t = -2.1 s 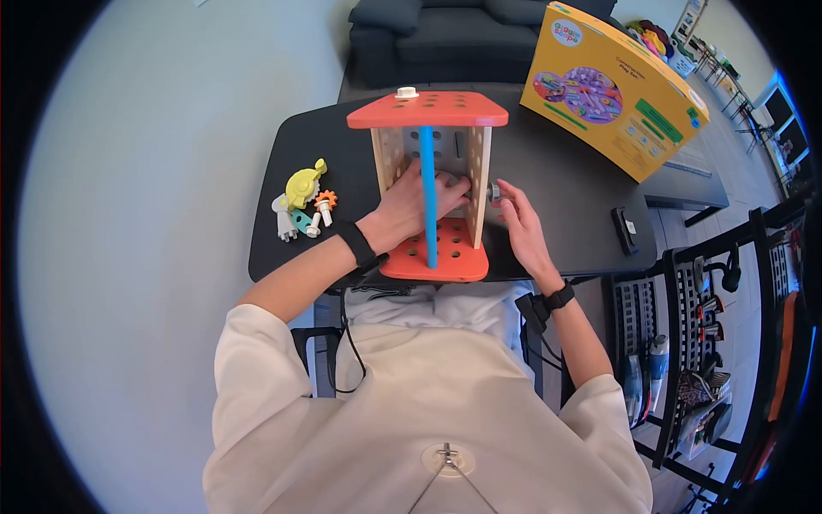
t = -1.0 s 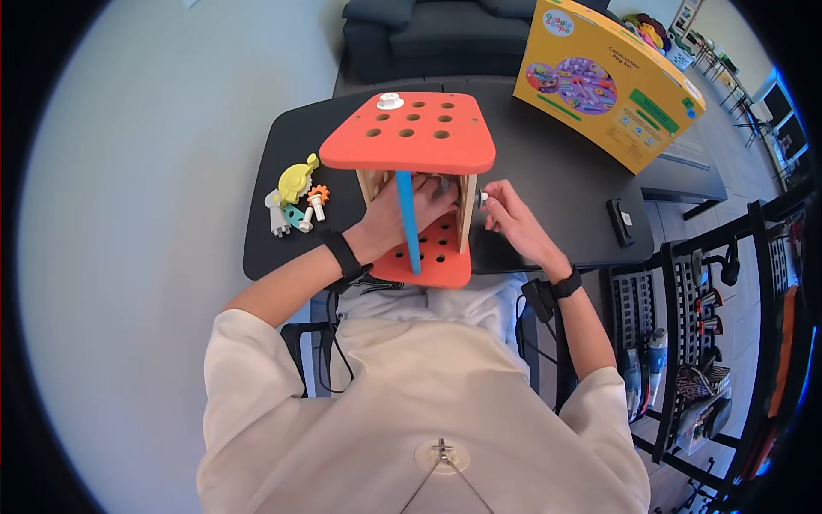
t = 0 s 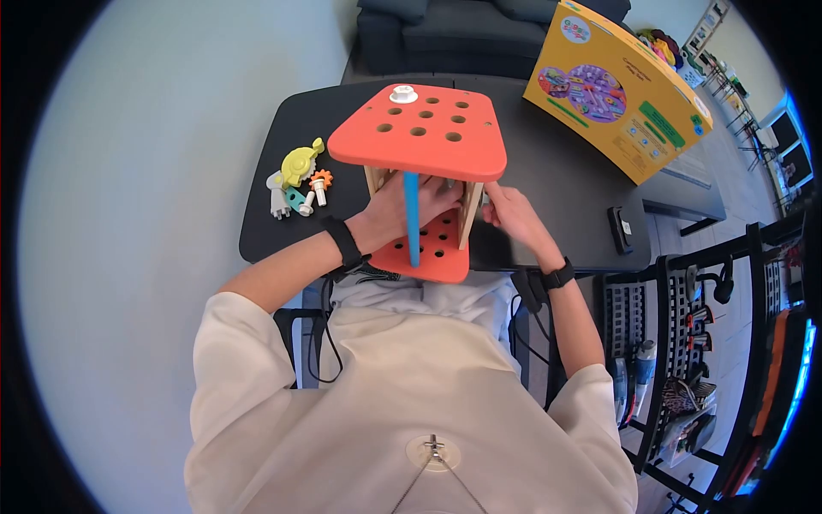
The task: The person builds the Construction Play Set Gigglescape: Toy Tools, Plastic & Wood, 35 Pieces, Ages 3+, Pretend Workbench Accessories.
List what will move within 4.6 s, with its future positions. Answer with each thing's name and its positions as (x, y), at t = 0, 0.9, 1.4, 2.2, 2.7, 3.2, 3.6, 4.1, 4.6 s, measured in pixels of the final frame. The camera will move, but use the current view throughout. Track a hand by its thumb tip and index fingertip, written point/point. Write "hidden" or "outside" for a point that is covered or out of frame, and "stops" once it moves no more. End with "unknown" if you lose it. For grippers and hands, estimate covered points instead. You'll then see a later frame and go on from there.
right hand: (480, 191)/(483, 207) (486, 186)/(483, 178) (490, 179)/(484, 182) (484, 185)/(481, 180) (480, 174)/(476, 185) (472, 173)/(473, 188) (479, 169)/(473, 172) (482, 178)/(479, 176) (476, 168)/(473, 184)

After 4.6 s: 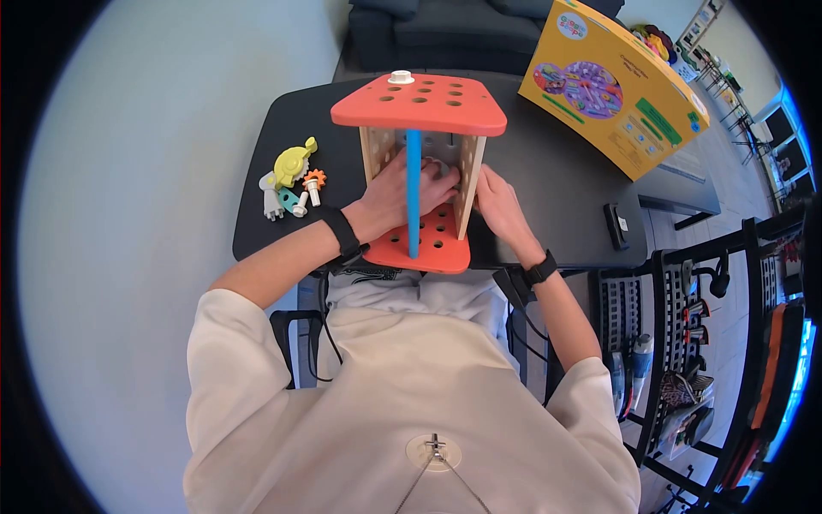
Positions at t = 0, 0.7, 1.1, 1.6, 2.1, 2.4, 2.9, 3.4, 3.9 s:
wooden toy workbench with red ends: (420, 170) (417, 170) (415, 169) (426, 148) (442, 137) (422, 147) stops
orange toy gear: (315, 179) (315, 179) (315, 179) (315, 179) (315, 179) (315, 179) (317, 179) (328, 174) (406, 226)
white toy bolt: (313, 194) (313, 194) (313, 194) (313, 194) (313, 194) (313, 194) (319, 190) (325, 185) (394, 239)
left hand: (448, 187)/(445, 170) (446, 186)/(443, 170) (445, 191)/(440, 177) (358, 179)/(382, 154) (295, 197)/(301, 186) (282, 205)/(285, 192) (317, 186)/(308, 175) (328, 185)/(322, 176) (388, 251)/(392, 235)
right hand: (473, 166)/(470, 182) (473, 169)/(470, 185) (457, 204)/(456, 144) (462, 186)/(491, 120) (466, 172)/(462, 116) (439, 185)/(423, 144) (432, 195)/(421, 156) (428, 203)/(422, 156) (408, 239)/(402, 227)

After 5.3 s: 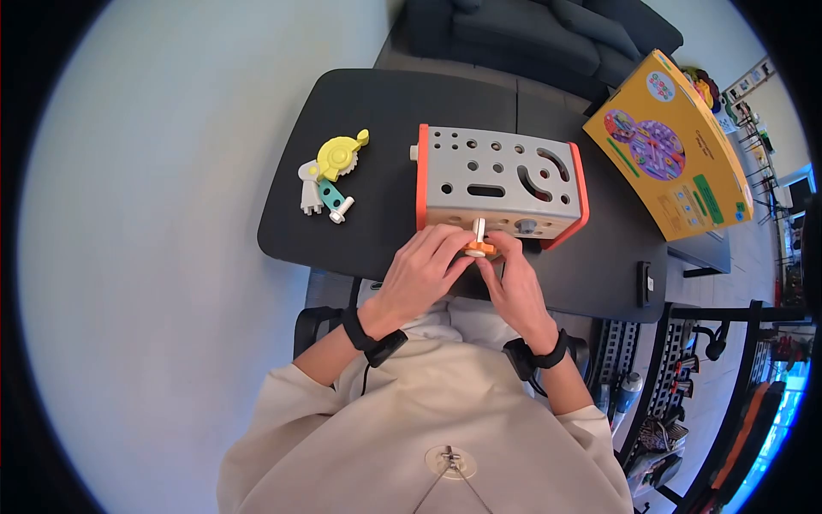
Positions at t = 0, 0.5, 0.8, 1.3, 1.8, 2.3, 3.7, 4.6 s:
orange toy gear: (479, 248) (480, 247) (480, 244) (480, 223) (479, 222) (479, 220) (475, 218) (482, 220)
white toy bolt: (342, 211) (342, 211) (342, 211) (342, 211) (342, 211) (342, 211) (342, 211) (370, 176)
left hand: (468, 256)/(469, 230) (472, 255)/(472, 225) (472, 253)/(473, 195) (476, 244)/(469, 190) (473, 235)/(471, 192) (477, 235)/(467, 190) (474, 226)/(471, 186) (372, 179)/(359, 161)
right hand: (479, 259)/(489, 230) (488, 260)/(496, 237) (485, 258)/(492, 236) (498, 244)/(519, 200) (489, 237)/(529, 184) (497, 221)/(533, 184) (493, 220)/(531, 186) (524, 217)/(544, 182)

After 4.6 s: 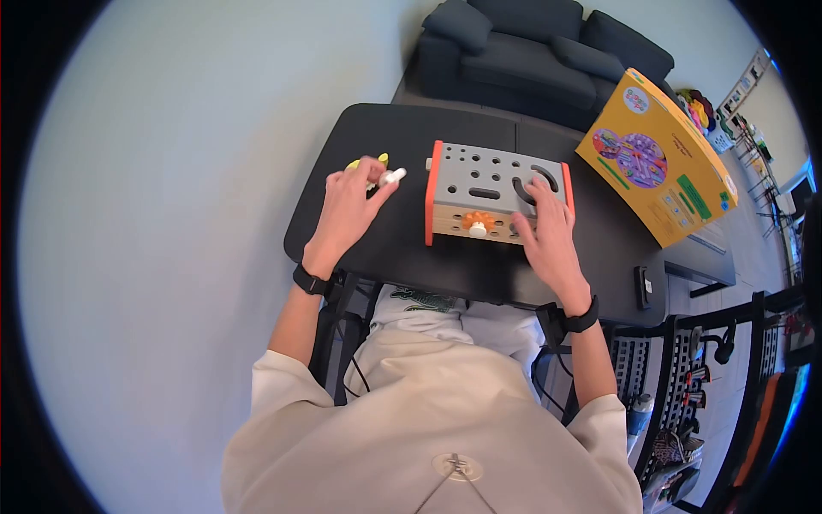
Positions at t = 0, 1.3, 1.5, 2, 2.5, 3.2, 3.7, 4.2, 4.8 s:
white toy bolt: (392, 177) (565, 195) (563, 194) (560, 198) (556, 196) (551, 195) hidden hidden (560, 198)
left hand: (393, 182)/(383, 168) (572, 193)/(566, 172) (567, 202)/(569, 167) (560, 205)/(564, 165) (566, 213)/(566, 160) (563, 207)/(569, 157) (564, 210)/(572, 155) (565, 216)/(569, 152) (559, 212)/(570, 152)
right hand: (517, 212)/(533, 182) (581, 197)/(566, 186) (579, 196)/(565, 186) (562, 185)/(565, 180) (560, 188)/(562, 186) (564, 195)/(570, 190) (560, 193)/(563, 189) (557, 191)/(561, 183) (560, 196)/(569, 199)

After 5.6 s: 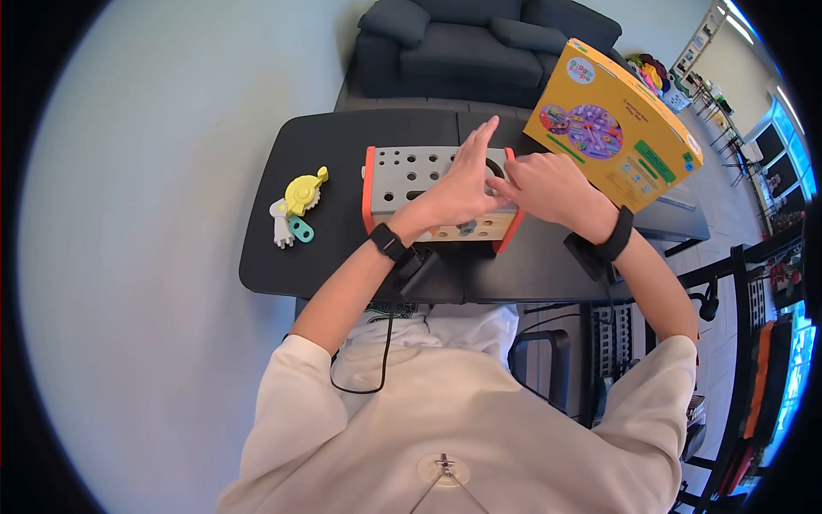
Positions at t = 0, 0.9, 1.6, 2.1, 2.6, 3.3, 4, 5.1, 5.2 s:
teal three-hole strip: (301, 229) (301, 229) (301, 229) (301, 229) (301, 229) (305, 229) (308, 229) (344, 239) (348, 235)
left hand: (504, 196)/(492, 116) (499, 195)/(498, 122) (498, 199)/(500, 126) (487, 197)/(500, 128) (489, 193)/(496, 126) (320, 213)/(317, 192) (308, 249)/(307, 225) (334, 241)/(340, 227) (336, 239)/(341, 222)
right hand: (509, 187)/(530, 184) (514, 190)/(523, 181) (499, 188)/(510, 182) (495, 189)/(518, 194) (501, 194)/(513, 186) (496, 195)/(507, 188) (500, 197)/(507, 188) (498, 192)/(504, 178) (497, 191)/(503, 177)

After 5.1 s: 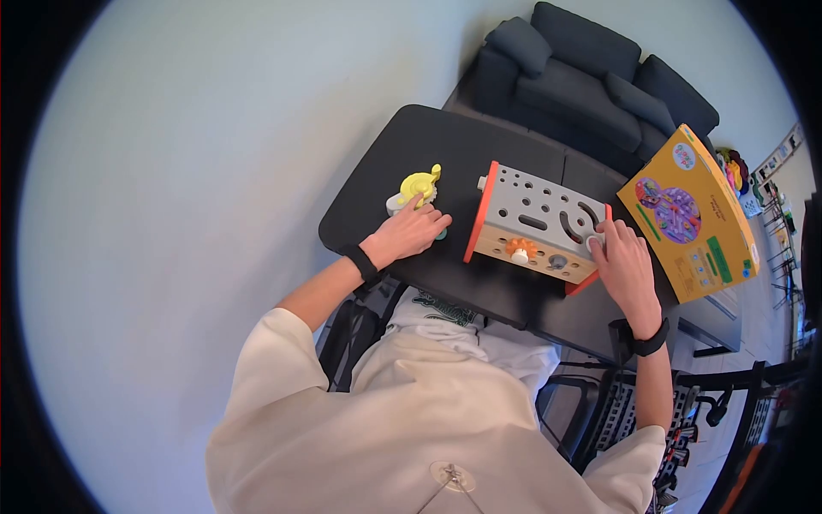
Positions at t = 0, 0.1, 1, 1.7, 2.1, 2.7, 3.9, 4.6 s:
teal three-hole strip: (439, 233) (444, 230) (512, 197) (504, 211) stops
yellow toy circular saw: (419, 188) (416, 189) (419, 189) (419, 189) (419, 190) (425, 160) (531, 153) (520, 165)
left hand: (428, 231)/(439, 220) (431, 229)/(442, 216) (503, 178)/(500, 173) (496, 182)/(500, 172) (420, 198)/(406, 173) (420, 187)/(408, 179) (521, 156)/(534, 133) (522, 163)/(522, 142)
right hand: (595, 240)/(603, 231) (594, 240)/(603, 230) (520, 252)/(513, 221) (517, 247)/(507, 213) (525, 242)/(516, 209) (526, 245)/(519, 218) (549, 166)/(544, 132) (549, 138)/(535, 137)

